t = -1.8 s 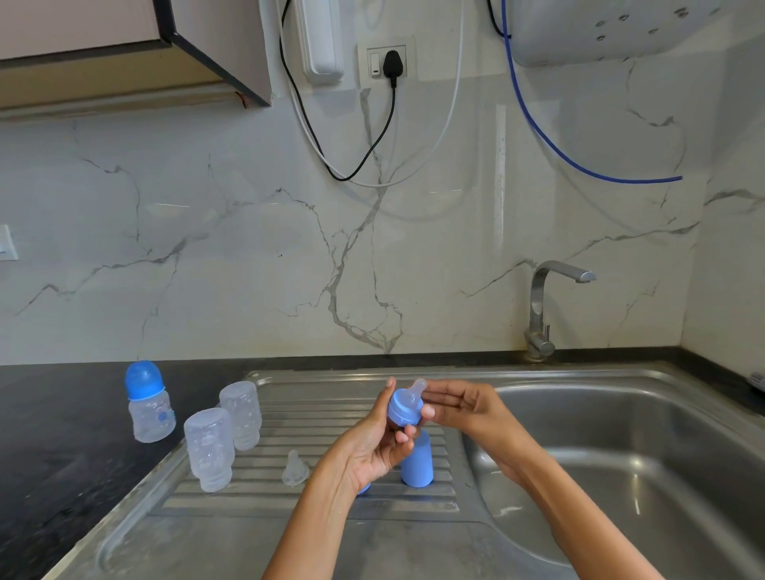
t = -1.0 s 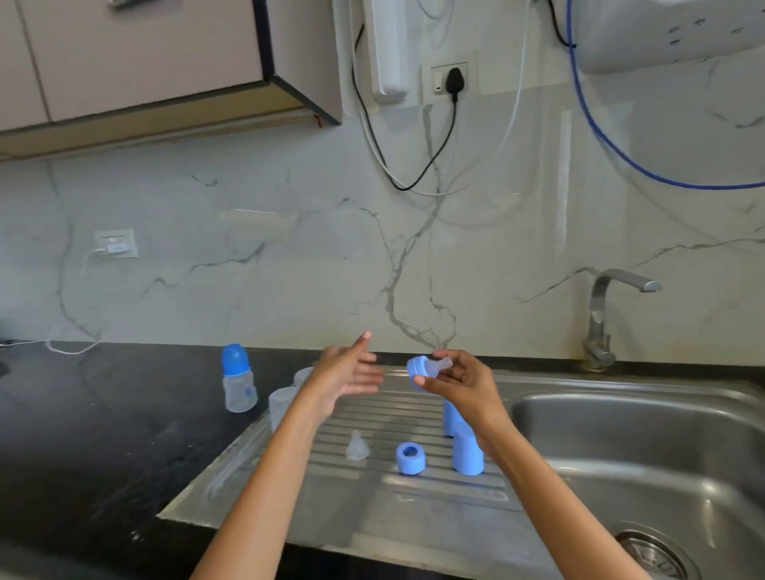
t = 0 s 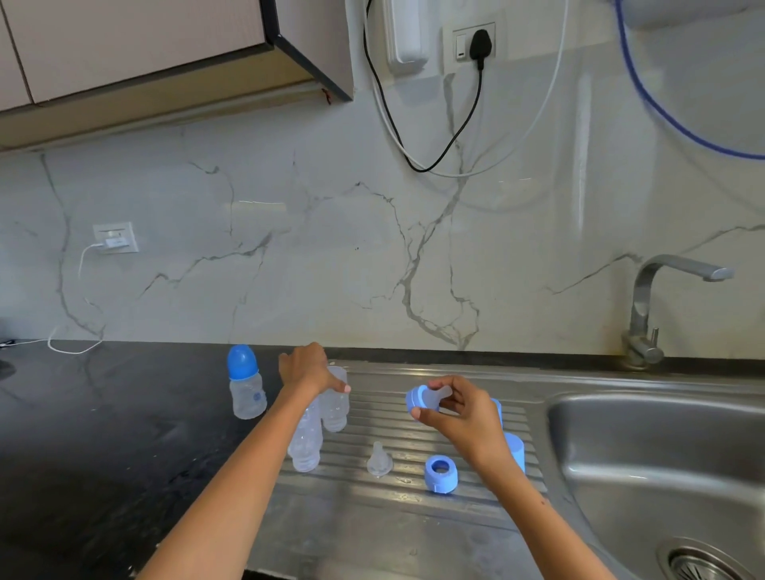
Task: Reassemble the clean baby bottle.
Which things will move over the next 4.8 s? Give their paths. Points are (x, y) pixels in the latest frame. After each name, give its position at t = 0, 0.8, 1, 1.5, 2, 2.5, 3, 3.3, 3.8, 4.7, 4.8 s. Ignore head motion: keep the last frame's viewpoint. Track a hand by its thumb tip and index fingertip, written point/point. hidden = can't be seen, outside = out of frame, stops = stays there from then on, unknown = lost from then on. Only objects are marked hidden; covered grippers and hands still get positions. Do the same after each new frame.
blue screw ring with clear nipple: (422, 399) (548, 380) (551, 380) (566, 387) (560, 389) (572, 372) (570, 352) (568, 356) (573, 367) (562, 370) (568, 362)
clear baby bottle: (333, 398) (518, 369) (518, 371) (536, 376) (529, 378) (544, 391) (549, 391) (545, 394) (547, 399) (537, 400) (542, 396)
left hand: (355, 382)/(325, 367) (501, 363)/(479, 348) (492, 366)/(475, 356) (508, 380)/(488, 361) (505, 383)/(485, 364) (536, 407)/(505, 390) (541, 407)/(535, 392) (537, 407)/(531, 393) (545, 408)/(537, 396) (535, 408)/(527, 405) (535, 404)/(531, 401)
right hand: (414, 409)/(428, 387) (542, 397)/(548, 367) (546, 394)/(550, 364) (568, 363)/(551, 390) (555, 371)/(541, 386) (574, 351)/(571, 377) (563, 362)/(550, 349) (563, 360)/(554, 344) (562, 365)/(555, 360) (556, 375)/(548, 359) (562, 372)/(551, 352)

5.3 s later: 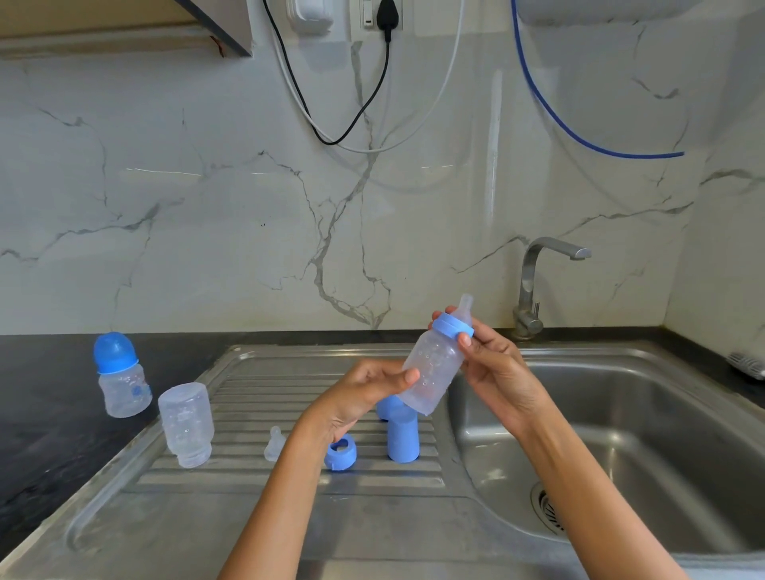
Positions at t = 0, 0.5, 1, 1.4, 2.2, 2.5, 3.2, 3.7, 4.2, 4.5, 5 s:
blue screw ring with clear nipple: (454, 326) (445, 325) (442, 341) (405, 317) (360, 340) (387, 348) (402, 356) (410, 367) (405, 353) (406, 358) (391, 341)
clear baby bottle: (432, 370) (403, 343) (397, 350) (366, 338) (326, 354) (349, 359) (367, 360) (374, 366) (369, 359) (369, 363) (373, 376)
light blue bottle cap: (387, 407) (387, 407) (387, 407) (387, 407) (391, 384) (423, 344) (424, 353) (431, 366) (429, 349) (431, 355) (401, 318)
left hand: (424, 373)/(430, 386) (397, 346)/(391, 350) (391, 350)/(379, 349) (351, 326)/(364, 337) (310, 336)/(311, 354) (331, 338)/(333, 356) (356, 343)/(346, 360) (371, 354)/(356, 358) (364, 354)/(352, 357) (366, 362)/(352, 359) (392, 402)/(365, 370)
right hand: (459, 337)/(440, 313) (458, 333)/(446, 318) (453, 343)/(447, 334) (441, 345)/(442, 326) (388, 378)/(398, 370) (442, 335)/(439, 336) (431, 347)/(428, 339) (430, 352)/(428, 356) (432, 351)/(428, 339) (428, 346)/(428, 360) (410, 326)/(410, 322)

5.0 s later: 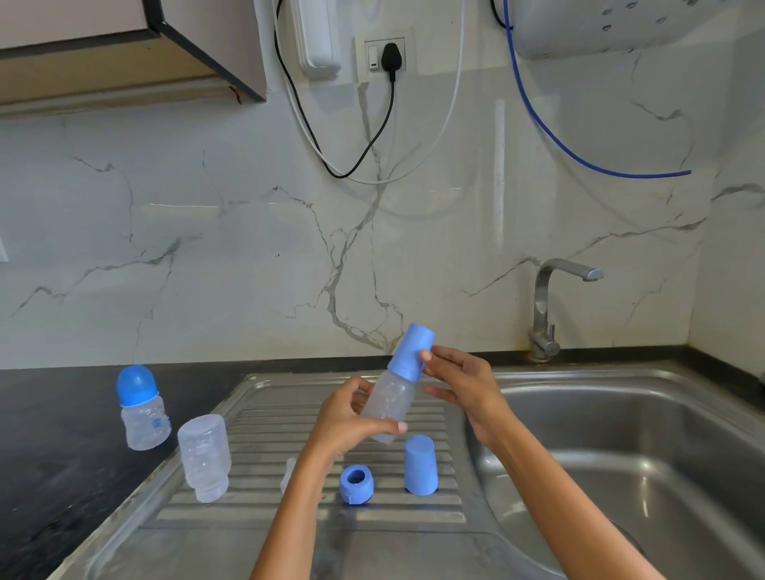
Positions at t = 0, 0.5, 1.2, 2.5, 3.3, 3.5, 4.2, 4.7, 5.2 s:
blue screw ring with clear nipple: (404, 370) (347, 336) (96, 402) (80, 437) stops
clear baby bottle: (387, 405) (344, 373) (97, 444) (89, 472) stops
blue screw ring: (356, 484) (356, 484) (356, 484) (356, 484) (356, 484) (348, 488) (451, 391) (461, 386) (458, 383)
clear silicone nipple: (288, 476) (288, 476) (288, 476) (288, 476) (288, 476) (291, 479) (395, 403) (442, 384) (438, 381)
light blue bottle cap: (414, 347) (347, 309) (91, 372) (72, 411) stops
left hand: (407, 432)/(379, 399) (362, 383)/(338, 372) (121, 450)/(94, 443) (88, 480)/(20, 460) (291, 467)/(267, 434) (298, 464)/(284, 453) (407, 421)/(398, 403) (448, 392)/(435, 369) (435, 384)/(431, 371)
right hand: (422, 353)/(423, 349) (410, 388)/(404, 392) (265, 424)/(263, 423) (290, 419)/(285, 419) (337, 448)/(339, 447) (339, 487)/(336, 466) (446, 402)/(447, 378) (456, 398)/(465, 371) (452, 399)/(464, 371)

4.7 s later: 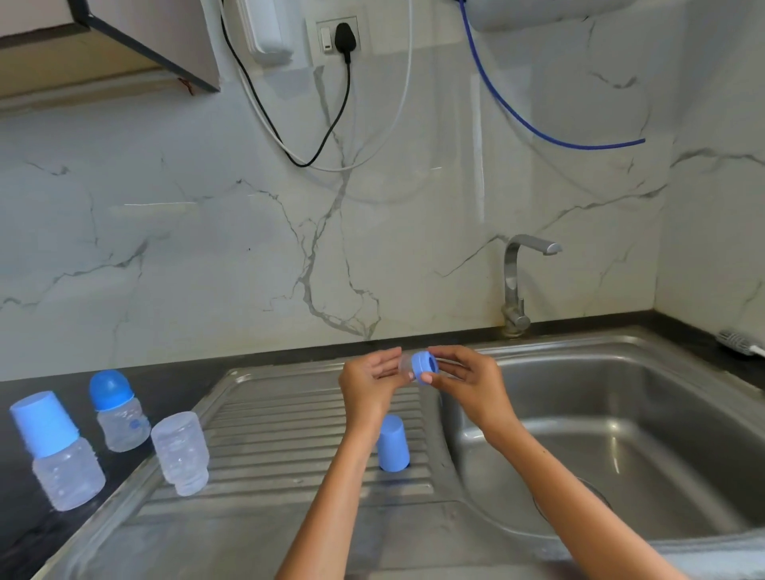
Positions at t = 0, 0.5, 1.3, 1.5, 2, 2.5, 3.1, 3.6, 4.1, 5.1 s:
blue screw ring: (424, 366) (419, 364) (412, 365) (413, 364) (411, 365) (407, 364) (402, 365) (408, 364) (414, 369) (404, 374)
clear silicone nipple: (408, 366) (403, 363) (430, 362) (431, 362) (426, 364) (425, 364) (417, 362) (426, 360) (429, 367) (421, 367)
left hand: (414, 373)/(401, 352) (401, 366)/(397, 354) (420, 364)/(411, 350) (418, 366)/(411, 347) (408, 357)/(412, 348) (408, 358)/(409, 349) (395, 346)/(415, 357) (403, 350)/(421, 362) (411, 359)/(426, 358) (403, 348)/(426, 367)
right hand: (421, 378)/(430, 352) (416, 379)/(428, 351) (424, 368)/(423, 358) (426, 366)/(425, 356) (434, 358)/(429, 361) (423, 368)/(421, 357) (420, 369)/(420, 358) (418, 372)/(418, 352) (430, 366)/(427, 364) (416, 382)/(413, 354)

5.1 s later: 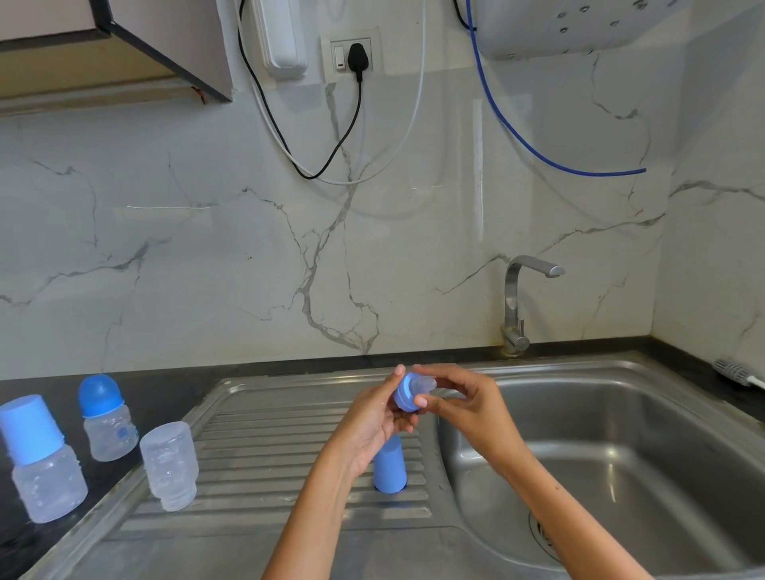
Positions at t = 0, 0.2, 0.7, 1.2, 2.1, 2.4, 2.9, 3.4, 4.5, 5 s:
clear baby bottle: (170, 465) (170, 465) (170, 465) (170, 465) (170, 465) (181, 463) (324, 383) (386, 367) (390, 376) (398, 379)
blue screw ring: (408, 392) (408, 397) (400, 393) (410, 393) (309, 425) (303, 433) (415, 375) (435, 382) (432, 379) (440, 378)
clear silicone nipple: (423, 385) (423, 391) (408, 384) (423, 389) (330, 421) (324, 430) (435, 378) (455, 384) (452, 382) (458, 361)
left hand: (406, 365)/(428, 385) (399, 367)/(426, 390) (387, 366)/(419, 392) (389, 366)/(421, 389) (229, 398)/(221, 394) (197, 448)/(179, 422) (335, 366)/(289, 344) (379, 363)/(359, 351) (384, 383)/(367, 356) (393, 381)/(377, 365)
right hand: (417, 400)/(416, 371) (416, 399)/(411, 382) (415, 404)/(413, 369) (421, 391)/(413, 380) (304, 429)/(321, 410) (300, 440)/(315, 419) (411, 381)/(419, 360) (434, 393)/(440, 368) (434, 382)/(426, 367) (438, 365)/(437, 357)

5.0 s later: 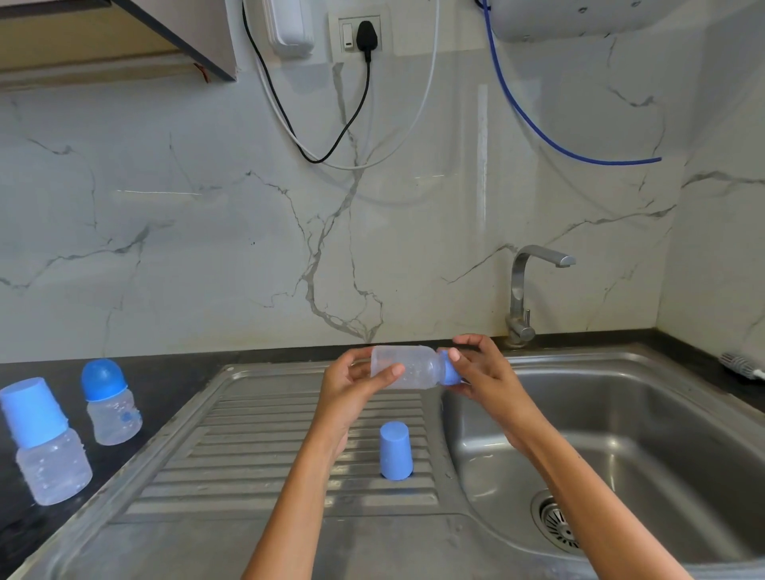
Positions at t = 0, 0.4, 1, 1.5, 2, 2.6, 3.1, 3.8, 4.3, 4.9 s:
clear baby bottle: (406, 367) (414, 361) (413, 363) (416, 368) (423, 373) (421, 371) (429, 378) (425, 378) (418, 377) (346, 366)
blue screw ring: (449, 367) (454, 341) (450, 337) (454, 347) (462, 354) (451, 335) (459, 344) (453, 342) (451, 347) (380, 372)
clear silicone nipple: (469, 350) (475, 333) (468, 325) (473, 337) (481, 347) (465, 321) (471, 327) (465, 327) (464, 334) (392, 375)
left hand: (403, 369)/(385, 353) (412, 378)/(393, 365) (414, 367)/(403, 372) (414, 368)/(400, 370) (421, 377)/(404, 374) (423, 378)/(421, 388) (446, 399)/(431, 395) (433, 389)/(425, 397) (437, 386)/(421, 381) (359, 354)/(332, 346)
right hand: (448, 354)/(446, 346) (459, 341)/(443, 365) (453, 345)/(440, 326) (449, 345)/(444, 331) (450, 353)/(448, 347) (453, 345)/(441, 321) (461, 347)/(446, 332) (452, 345)/(437, 332) (448, 345)/(435, 339) (383, 454)/(382, 419)

